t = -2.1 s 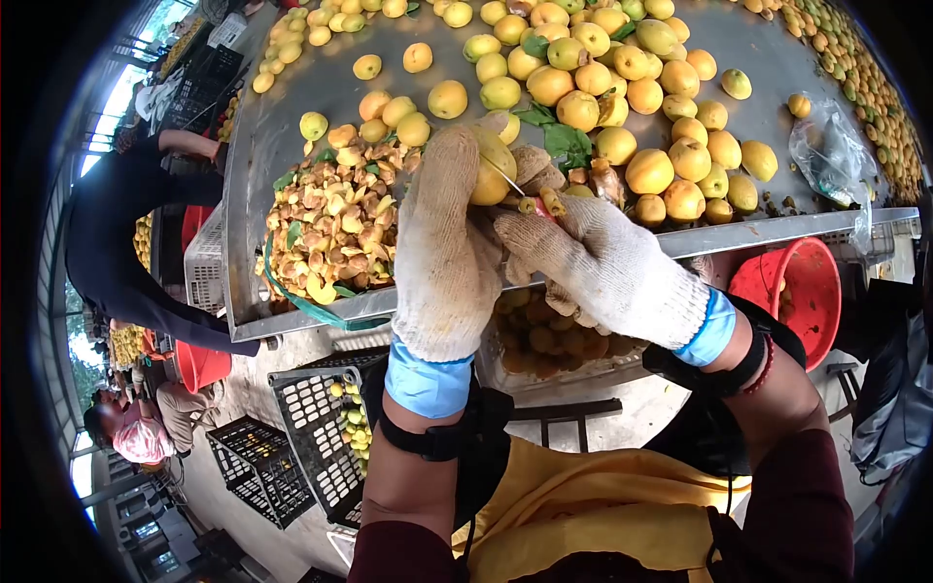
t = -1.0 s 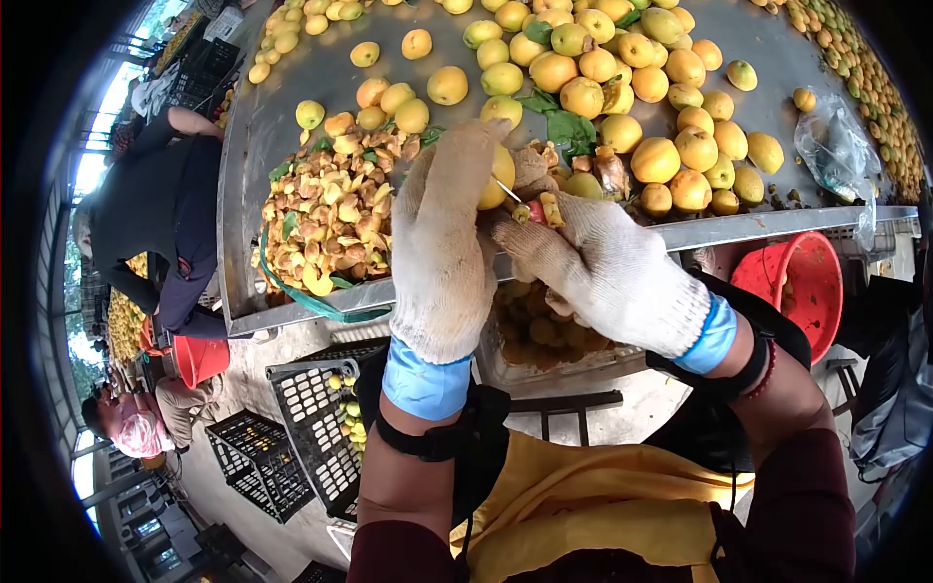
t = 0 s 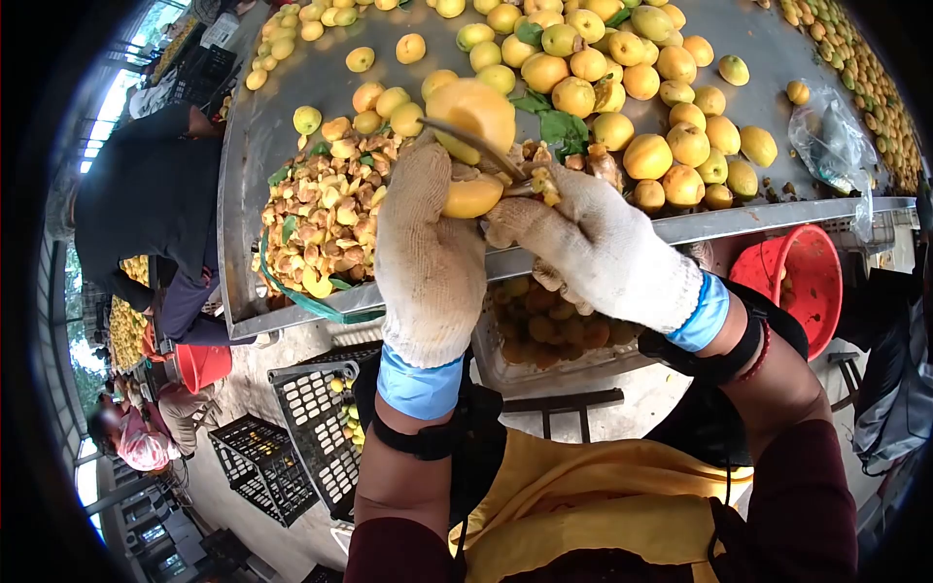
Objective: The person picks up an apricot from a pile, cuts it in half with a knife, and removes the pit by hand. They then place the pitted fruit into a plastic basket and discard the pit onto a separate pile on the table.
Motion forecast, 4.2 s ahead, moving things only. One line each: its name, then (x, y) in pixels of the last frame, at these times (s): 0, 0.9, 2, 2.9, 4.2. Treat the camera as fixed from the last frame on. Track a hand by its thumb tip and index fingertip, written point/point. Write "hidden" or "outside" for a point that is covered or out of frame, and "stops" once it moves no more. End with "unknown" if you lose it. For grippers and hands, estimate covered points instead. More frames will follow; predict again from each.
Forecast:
red-handled curved knife: (531, 184) (755, 35) (594, 95) (523, 144) (747, 92)
yellow apricot: (469, 182) (544, 226) (531, 168) (498, 164) (590, 246)
left hand: (435, 164)/(463, 134) (510, 163)/(547, 133) (486, 97)/(526, 116) (445, 120)/(487, 121) (594, 230)/(591, 210)
right hand: (499, 216)/(519, 217) (729, 8)/(674, 37) outside/(584, 24) (510, 152)/(513, 128) (725, 96)/(699, 97)

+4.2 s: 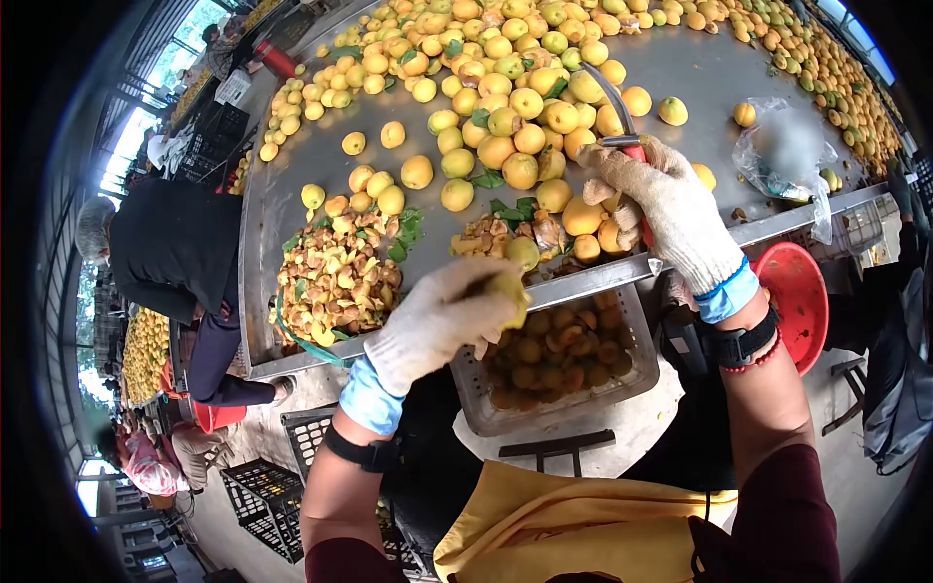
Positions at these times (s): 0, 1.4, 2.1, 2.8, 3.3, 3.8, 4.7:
red-handled curved knife: (631, 143) (588, 219) (531, 241) (492, 285) (487, 251) (463, 296) (451, 294)
large yellow-orange apricot: (582, 216) (561, 237) (433, 269) (431, 289) (387, 275) (388, 267) (411, 259)
left hand: (500, 285)/(509, 270) (580, 274)/(545, 169) (455, 313)/(420, 213) (450, 312)/(401, 240) (370, 309)/(391, 217) (384, 291)/(378, 218) (364, 255)/(430, 224)
right hand: (604, 155)/(593, 159) (581, 190)/(547, 208) (521, 252)/(512, 269) (460, 299)/(477, 294) (470, 274)/(468, 286) (440, 323)/(459, 325) (432, 308)/(460, 290)

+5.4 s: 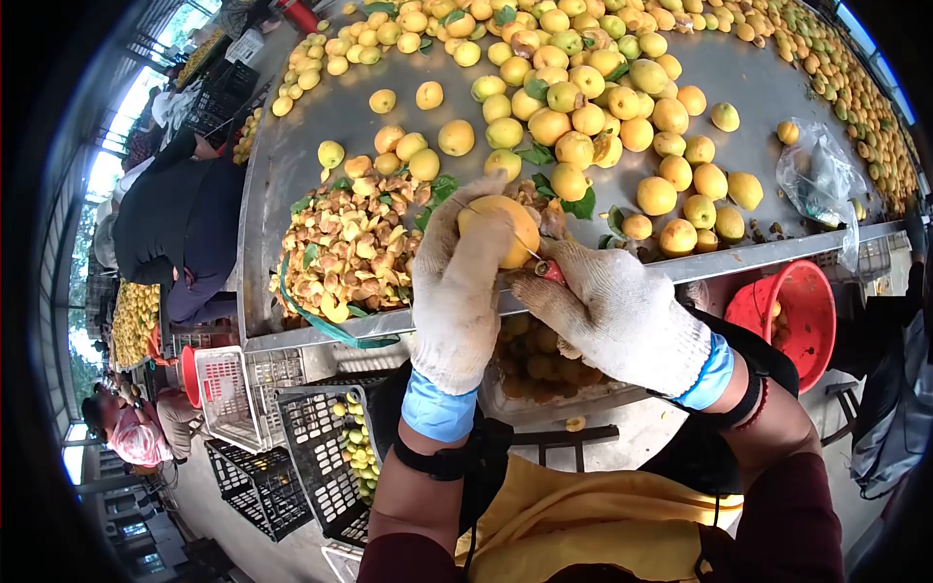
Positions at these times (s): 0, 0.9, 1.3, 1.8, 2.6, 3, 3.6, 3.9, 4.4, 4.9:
red-handled curved knife: (544, 267) (626, 198) (584, 235) (580, 221) (725, 141) (657, 128) (581, 113) (611, 100) (800, 132) (800, 139)
large yellow-orange apricot: (499, 232) (479, 236) (569, 297) (554, 283) (576, 280) (570, 293) (533, 244) (472, 214) hidden hidden
left hand: (480, 208)/(505, 190) (490, 224)/(489, 188) (621, 332)/(565, 207) (538, 264)/(534, 205) (558, 245)/(583, 229) (534, 240)/(544, 217) (496, 191)/(501, 188) (449, 192)/(461, 176) (607, 375)/(602, 329) (687, 195)/(663, 170)
right hand: (523, 294)/(538, 269) (585, 237)/(586, 253) (569, 267)/(546, 271) (580, 250)/(554, 265) (689, 110)/(641, 137) (569, 195)/(554, 144) (549, 117)/(532, 133) (566, 110)/(554, 140) (771, 118)/(744, 127) (790, 145)/(763, 148)

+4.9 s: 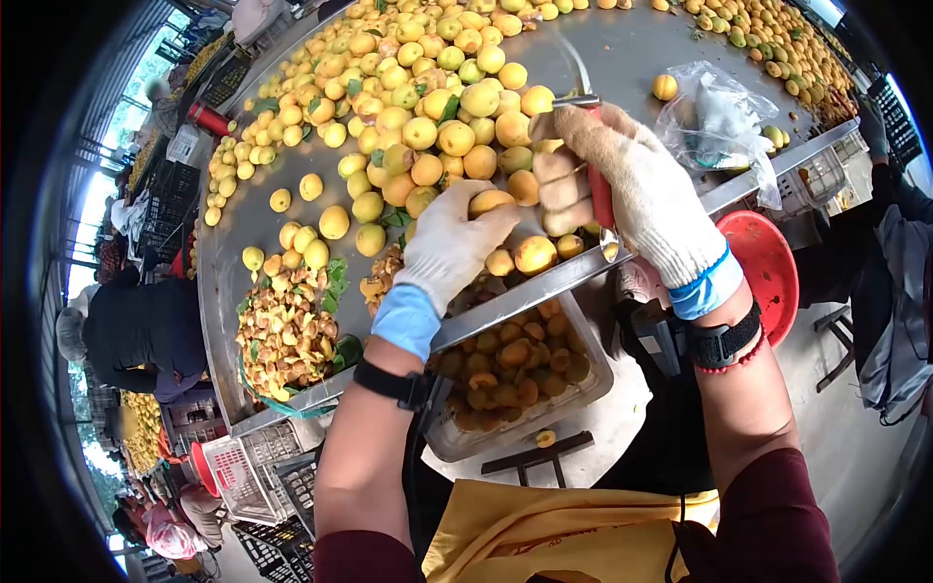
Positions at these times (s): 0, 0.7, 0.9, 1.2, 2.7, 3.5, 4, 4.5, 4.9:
red-handled curved knife: (588, 105) (412, 324) (403, 332) (395, 334) (379, 373) (372, 381) (364, 377) (369, 369) (368, 352)
golden-orange apricot: (493, 207) (364, 335) (355, 320) (367, 330) (329, 348) (325, 354) (315, 355) (319, 338) (326, 330)
left hand: (510, 217)/(492, 197) (347, 362)/(362, 290) (313, 331)/(358, 283) (324, 337)/(369, 290) (271, 361)/(310, 302) (260, 377)/(322, 308) (252, 375)/(309, 300) (257, 341)/(322, 295) (277, 336)/(325, 294)
right hand: (568, 122)/(546, 140) (402, 358)/(407, 352) (394, 359)/(399, 356) (385, 362)/(388, 343) (365, 405)/(373, 368) (359, 405)/(379, 370) (369, 399)/(382, 362) (363, 392)/(387, 363) (361, 384)/(391, 366)

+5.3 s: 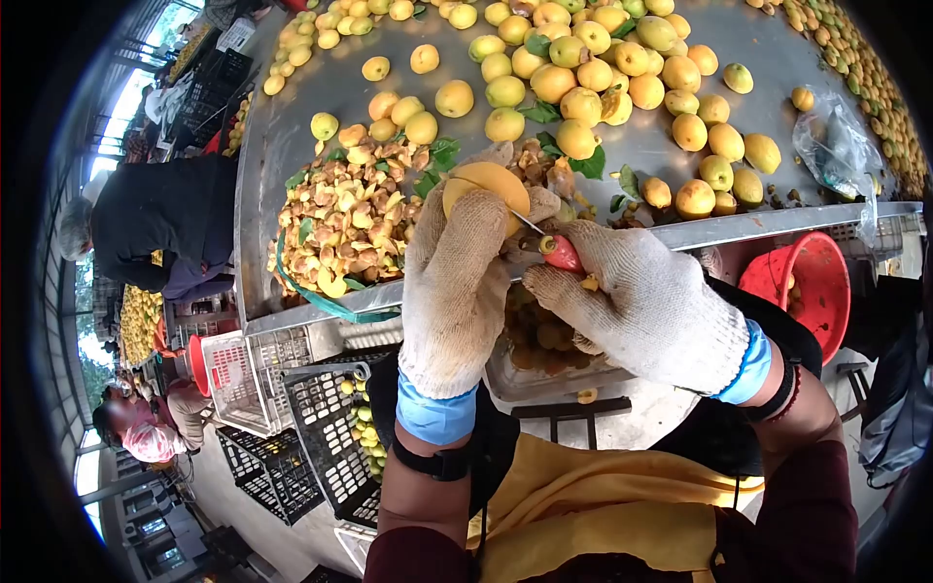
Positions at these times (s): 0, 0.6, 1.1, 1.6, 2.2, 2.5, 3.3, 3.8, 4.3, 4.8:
red-handled curved knife: (550, 243) (536, 243) (553, 255) (597, 200) (646, 173) (677, 210) (723, 101) (626, 66) (748, 36) (871, 116)
golden-orange apricot: (485, 200) (491, 212) (514, 225) (590, 239) (585, 254) (527, 266) (612, 278) (525, 180) (541, 247) hidden
left hand: (484, 201)/(493, 157) (442, 187)/(512, 167) (471, 197)/(533, 159) (574, 232)/(576, 182) (575, 264)/(577, 189) (454, 217)/(538, 206) (549, 212)/(566, 173) (490, 139)/(515, 135) (520, 199)/(555, 190) (735, 160)/(705, 154)
right hand: (531, 286)/(564, 277) (524, 281)/(555, 275) (547, 282)/(577, 278) (580, 287)/(601, 212) (624, 246)/(612, 226) (667, 257)/(655, 230) (641, 147)/(618, 98) (585, 48)/(556, 77) (707, 37)/(682, 33) (849, 86)/(818, 84)

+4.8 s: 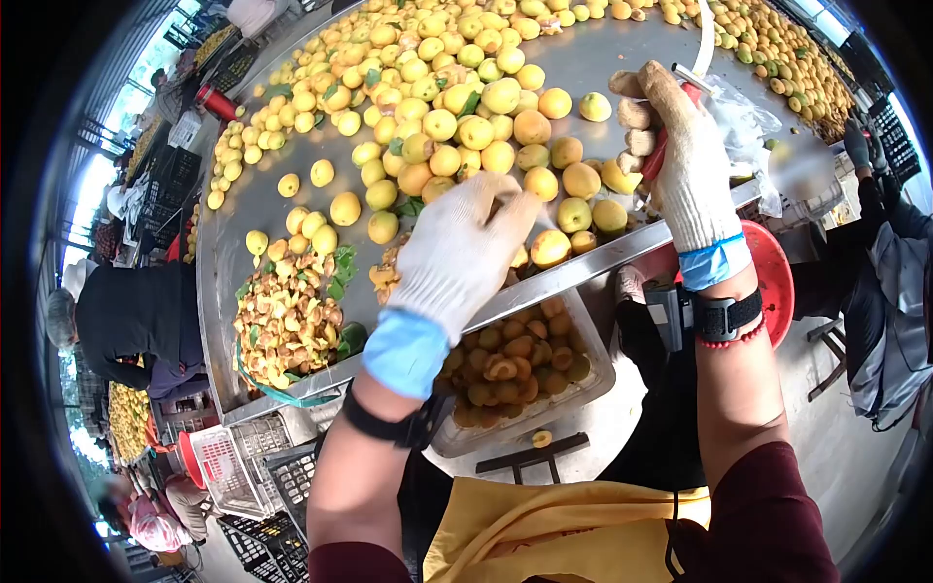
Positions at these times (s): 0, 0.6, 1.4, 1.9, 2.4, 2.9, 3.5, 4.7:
red-handled curved knife: (691, 87) (521, 199) (419, 305) (392, 303) (398, 297) (406, 333) (391, 329) (398, 321)
blemished yellow apricot: hidden (442, 219) (375, 309) (356, 316) (361, 312) (339, 300) (348, 304) (344, 295)
left hand: (532, 214)/(515, 215) (398, 209)/(445, 176) (359, 328)/(355, 265) (327, 328)/(342, 270) (324, 310)/(351, 268) (295, 299)/(326, 251) (302, 317)/(344, 257) (287, 293)/(347, 263)
right hand: (649, 71)/(619, 90) (513, 219)/(503, 248) (401, 346)/(415, 325) (380, 337)/(386, 366) (396, 325)/(394, 352) (394, 361)/(411, 369) (371, 362)/(396, 369) (391, 344)/(412, 324)

